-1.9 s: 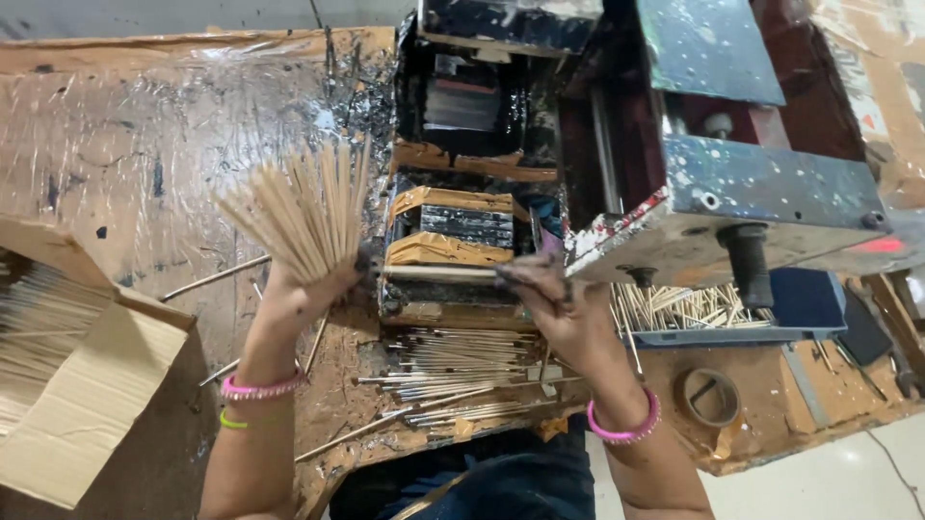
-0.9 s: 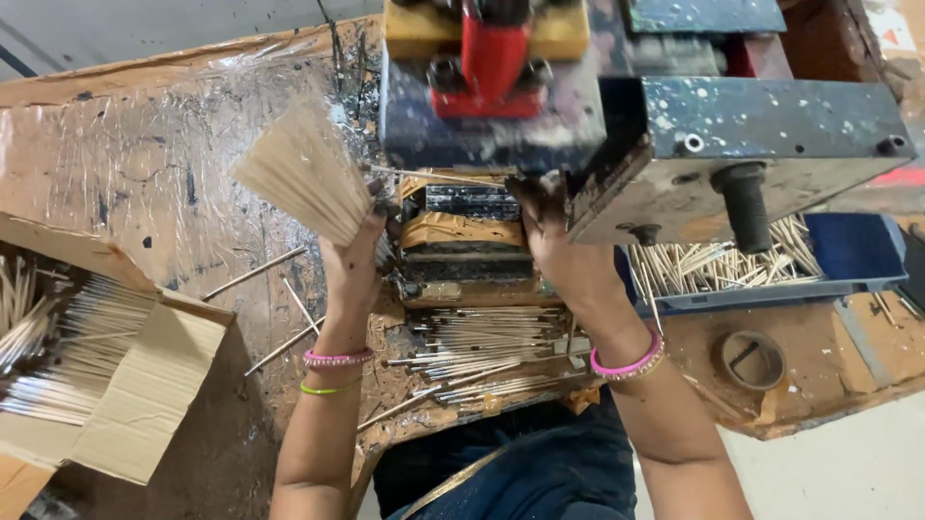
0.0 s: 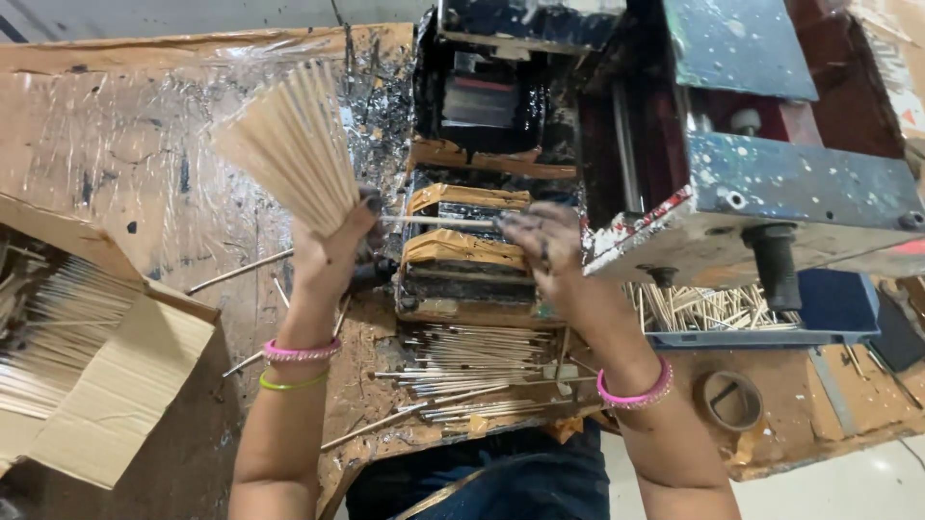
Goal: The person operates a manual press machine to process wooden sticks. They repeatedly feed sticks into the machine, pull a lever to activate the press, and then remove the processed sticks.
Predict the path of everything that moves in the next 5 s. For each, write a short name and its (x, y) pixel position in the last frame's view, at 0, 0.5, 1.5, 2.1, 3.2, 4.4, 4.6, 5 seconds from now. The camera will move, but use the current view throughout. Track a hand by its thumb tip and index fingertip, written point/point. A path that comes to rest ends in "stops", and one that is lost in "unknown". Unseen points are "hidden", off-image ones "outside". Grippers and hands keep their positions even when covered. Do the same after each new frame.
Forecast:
bundle of wooden sticks: (301, 156) (330, 148) (447, 315) (329, 129) (423, 322) (326, 146) (284, 217) (407, 299)
thin wooden stick: hidden hidden hidden hidden (492, 325) (459, 250) (453, 238) hidden
left hand: (375, 211)/(377, 201) (394, 192)/(392, 186) (450, 350)/(454, 339) (386, 179)/(382, 165) (415, 344)/(400, 354) (382, 187)/(369, 174) (349, 242)/(341, 230) (415, 331)/(410, 334)
right hand: (506, 252)/(496, 235) (556, 258)/(554, 235) (550, 327)/(548, 307) (527, 240)/(526, 208) (542, 327)/(538, 297) (553, 216)/(556, 193) (545, 273)/(539, 253) (560, 330)/(562, 306)

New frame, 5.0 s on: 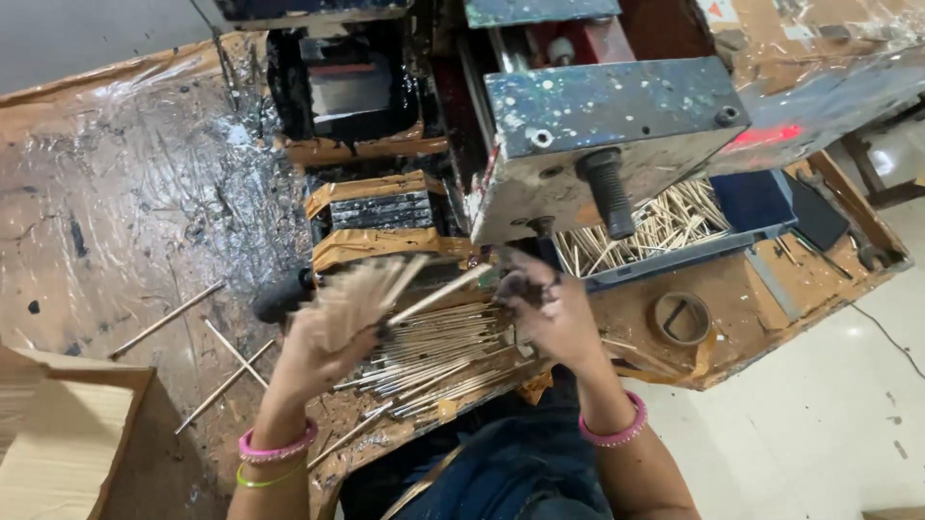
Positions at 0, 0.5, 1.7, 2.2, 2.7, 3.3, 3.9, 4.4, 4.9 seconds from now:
bundle of wooden sticks: (354, 303) (200, 164) (185, 310) (224, 206) (221, 147) (211, 248) (321, 277) (216, 145) (209, 162)
thin wooden stick: (438, 295) (355, 194) hidden hidden hidden hidden hidden hidden hidden
thin wooden stick: hidden hidden hidden (376, 238) (391, 232) (408, 225) hidden hidden hidden
thin wooden stick: hidden hidden hidden hidden hidden hidden (427, 292) (337, 189) hidden
left hand: (370, 334)/(365, 338) (285, 203)/(281, 193) (254, 327)/(249, 319) (290, 254)/(285, 241) (297, 182)/(300, 179) (290, 268)/(286, 260) (362, 319)/(355, 324) (290, 181)/(293, 174) (290, 181)/(293, 188)
right hand: (510, 301)/(507, 277) (460, 199)/(411, 182) (596, 251)/(600, 234) (467, 248)/(450, 224) (476, 221)/(465, 196) (499, 243)/(494, 229) (494, 277)/(485, 264) (464, 210)/(436, 181) (468, 192)/(448, 173)

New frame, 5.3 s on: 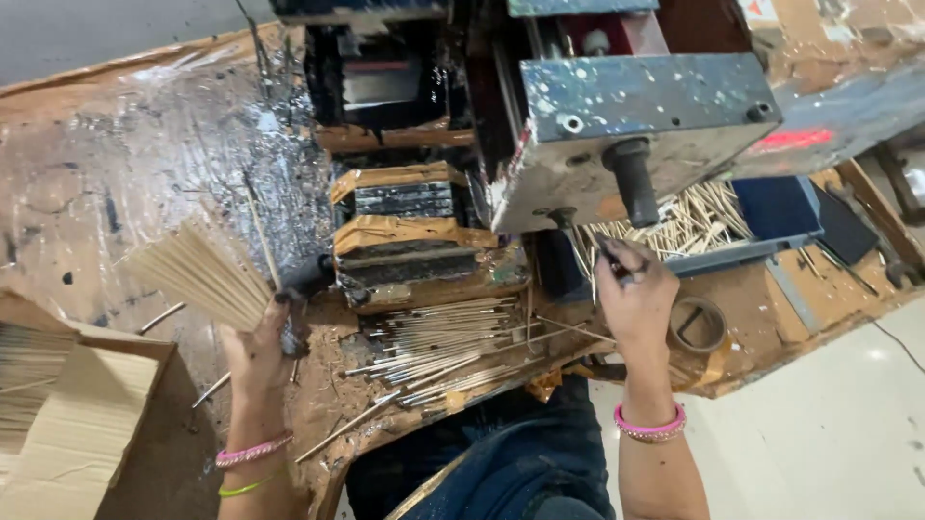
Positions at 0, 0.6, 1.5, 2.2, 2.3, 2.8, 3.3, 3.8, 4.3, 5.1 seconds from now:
bundle of wooden sticks: (207, 279) (235, 193) (223, 154) (243, 397) (245, 397) (259, 379) (380, 356) (242, 234) (242, 143) (231, 203)
thin wooden stick: hidden (389, 241) (383, 189) (439, 406) (442, 406) (446, 391) hidden hidden hidden hidden
thin wooden stick: hidden hidden hidden hidden hidden hidden (450, 334) (390, 267) (384, 181) (364, 180)
left hand: (281, 302)/(275, 292) (305, 246)/(299, 241) (311, 192)/(310, 187) (347, 413)/(342, 396) (349, 415)/(349, 397) (360, 401)/(353, 386) (403, 391)/(404, 381) (317, 275)/(321, 260) (314, 180)/(314, 189) (297, 222)/(312, 234)
right hand: (602, 255)/(610, 243) (477, 255)/(460, 229) (463, 200)/(474, 184) (522, 391)/(525, 375) (526, 390)/(529, 377) (529, 380)/(526, 366) (507, 344)/(500, 311) (469, 268)/(459, 257) (477, 211)/(449, 178) (444, 186)/(462, 187)

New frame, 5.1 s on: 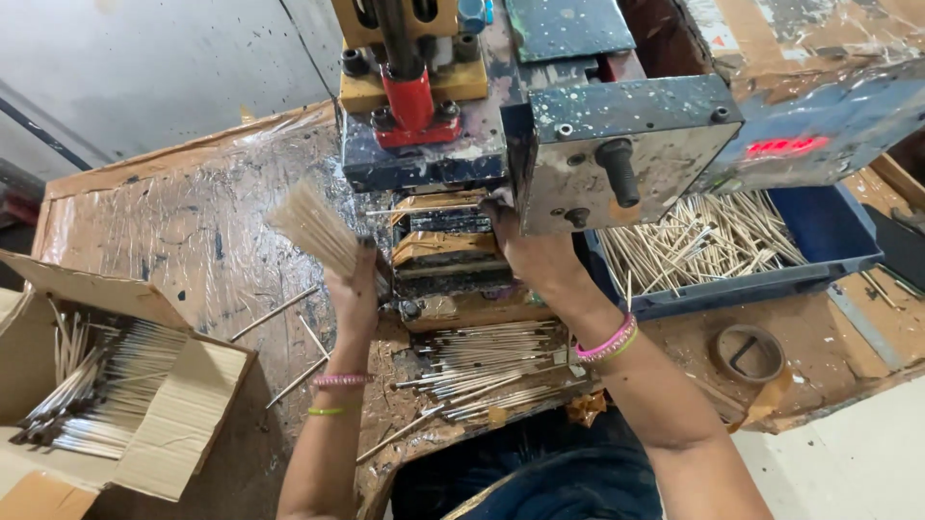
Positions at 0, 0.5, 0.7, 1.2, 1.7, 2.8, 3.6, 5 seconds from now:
bundle of wooden sticks: (317, 228) (373, 368) (406, 302) (329, 165) (332, 168) (334, 162) (328, 173) (345, 159)
thin wooden stick: hidden (437, 345) (477, 313) (446, 205) hidden hidden hidden hidden
left hand: (367, 246)/(378, 257) (406, 372)/(411, 363) (425, 338)/(427, 322) (382, 199)/(387, 210) (378, 203)/(388, 214) (388, 200)/(389, 199) (376, 209)/(377, 214) (395, 195)/(396, 201)
right hand: (495, 213)/(511, 214) (560, 334)/(560, 301) (529, 303)/(520, 290) (524, 226)/(510, 202) (528, 208)/(522, 188) (511, 217)/(490, 204) (510, 200)/(519, 190) (533, 236)/(502, 196)

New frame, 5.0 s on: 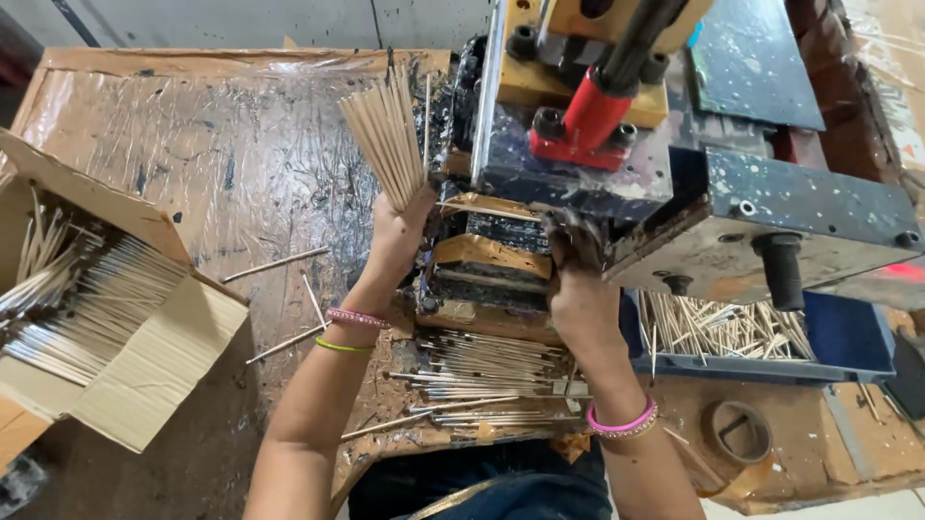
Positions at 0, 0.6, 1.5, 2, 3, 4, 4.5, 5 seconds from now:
bundle of wooden sticks: (387, 142) (355, 182) (358, 149) (378, 139) (481, 313) (376, 135) (311, 253) (394, 228)
thin wooden stick: (488, 211) (483, 229) hidden hidden hidden hidden hidden hidden
left hand: (432, 192)/(431, 198) (403, 222)/(407, 203) (409, 202)/(413, 202) (425, 191)/(422, 196) (464, 333)/(469, 318) (422, 182)/(419, 187) (358, 281)/(358, 269) (434, 274)/(442, 266)
right hand: (569, 267)/(548, 219) (555, 264)/(552, 243) (560, 249)/(539, 221) (564, 256)/(554, 229) (576, 328)/(573, 306) (560, 233)/(560, 219) (665, 315)/(672, 307) (566, 288)/(557, 276)

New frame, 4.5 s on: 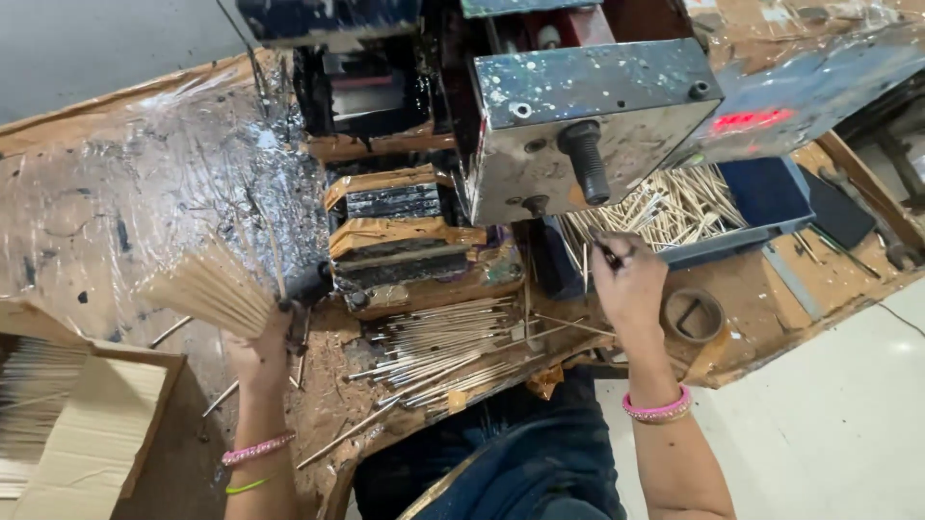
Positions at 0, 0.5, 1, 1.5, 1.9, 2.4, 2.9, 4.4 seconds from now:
bundle of wooden sticks: (217, 293) (279, 248) (251, 151) (237, 187) (259, 298) (229, 192) (247, 144) (236, 151)
thin wooden stick: hidden (406, 264) (392, 177) (389, 178) hidden hidden hidden hidden
thin wooden stick: hidden hidden hidden hidden (331, 284) (377, 225) hidden hidden
left hand: (280, 304)/(275, 292) (339, 282)/(347, 270) (322, 178)/(329, 183) (303, 208)/(309, 209) (313, 310)/(323, 309) (295, 229)/(300, 234) (311, 176)/(313, 188) (309, 187)/(318, 177)
right hand: (597, 248)/(602, 237) (483, 254)/(471, 244) (479, 210)/(449, 171) (494, 193)/(464, 166) (600, 252)/(601, 229) (461, 240)/(438, 214) (477, 209)/(456, 180) (476, 187)/(431, 165)

